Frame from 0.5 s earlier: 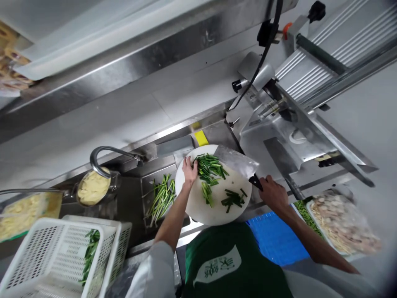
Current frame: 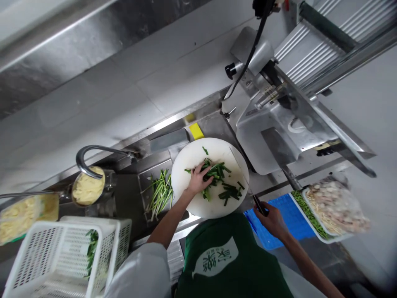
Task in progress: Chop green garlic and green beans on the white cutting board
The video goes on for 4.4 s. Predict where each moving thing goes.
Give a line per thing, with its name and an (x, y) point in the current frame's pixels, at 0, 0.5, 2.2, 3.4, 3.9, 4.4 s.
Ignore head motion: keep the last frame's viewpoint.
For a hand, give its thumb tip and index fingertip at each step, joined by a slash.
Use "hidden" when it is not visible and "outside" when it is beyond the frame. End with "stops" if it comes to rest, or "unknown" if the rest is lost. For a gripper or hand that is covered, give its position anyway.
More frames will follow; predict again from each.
cleaver with black handle: (243, 172) (227, 184) hidden (91, 259) (173, 217) (229, 189)
large pile of chopped green garlic leaves: (212, 173) (212, 178) (131, 210) (85, 259) stops
small pile of chopped green garlic leaves: (231, 192) (231, 192) (231, 192) (231, 192) (205, 164) (210, 179)
left hand: (210, 176)/(210, 166) (207, 184)/(202, 172) (143, 234)/(124, 225) (25, 297)/(31, 283) (195, 161)/(195, 153) (202, 179)/(199, 168)
right hand: (254, 208)/(254, 208) (239, 216)/(239, 213) unknown

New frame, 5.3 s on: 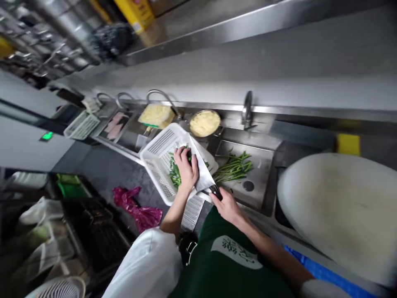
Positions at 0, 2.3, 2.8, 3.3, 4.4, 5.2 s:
cleaver with black handle: (202, 172) hidden hidden (343, 199) (339, 196) (366, 203)
bunch of green garlic stalks: (233, 169) hidden (236, 168) (236, 163) (246, 164) (326, 152)

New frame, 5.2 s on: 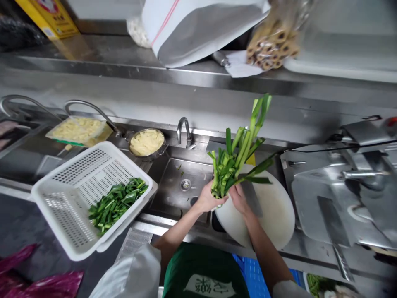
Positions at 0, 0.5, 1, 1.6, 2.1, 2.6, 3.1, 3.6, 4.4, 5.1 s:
bunch of green garlic stalks: (231, 164) (243, 177) (241, 182) (234, 172) (224, 174) (247, 172) (237, 178) (225, 175) (223, 174) (222, 180)
left hand: (227, 198)/(223, 187) (246, 201)/(238, 189) (248, 199)/(240, 189) (248, 191)/(242, 183) (236, 183)/(231, 174) (244, 212)/(238, 194) (236, 203)/(236, 197) (235, 189)/(232, 179) (234, 186)/(231, 177) (231, 185)/(225, 181)

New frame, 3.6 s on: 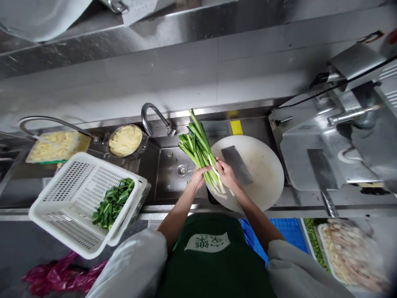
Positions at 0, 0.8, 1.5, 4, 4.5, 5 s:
bunch of green garlic stalks: (203, 156) (202, 155) (205, 159) (226, 167) (206, 153) (206, 160)
left hand: (214, 167)/(212, 157) (212, 164)/(210, 155) (212, 163)/(208, 160) (225, 175)/(221, 166) (216, 162)/(218, 164) (218, 169)/(211, 162)
right hand: (216, 163)/(212, 163) (209, 175)/(211, 160) (210, 172)/(211, 165) unknown

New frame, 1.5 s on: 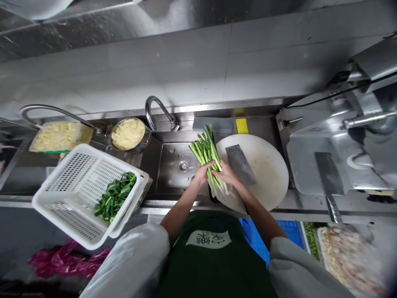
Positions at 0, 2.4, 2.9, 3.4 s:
bunch of green garlic stalks: (210, 157) (231, 166) (210, 151) (210, 158)
left hand: (217, 162)/(213, 158) (229, 174)/(226, 165) (220, 160)/(222, 163) (222, 167)/(215, 160)

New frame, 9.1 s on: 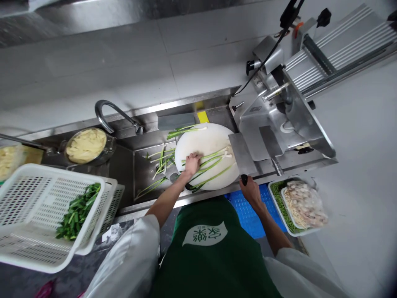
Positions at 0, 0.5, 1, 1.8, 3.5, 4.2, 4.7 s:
cleaver with black handle: (242, 155) (237, 156) (245, 163) (216, 136) (217, 155) (224, 162) (223, 158)
bunch of green garlic stalks: (205, 165) (205, 169) (206, 165) (201, 170) (196, 174) (200, 170) (198, 171)
left hand: (198, 161)/(202, 157) (208, 178)/(206, 165) (201, 175)/(203, 165) (214, 171)/(216, 164) (120, 248)/(123, 245) (195, 183)/(197, 180) (190, 184)/(188, 175)
right hand: (241, 181)/(245, 181) (243, 184)/(246, 181) (246, 184)/(246, 182) (225, 150)/(228, 152) (222, 171)/(228, 172) (228, 187)/(234, 188) (227, 185)/(234, 185)

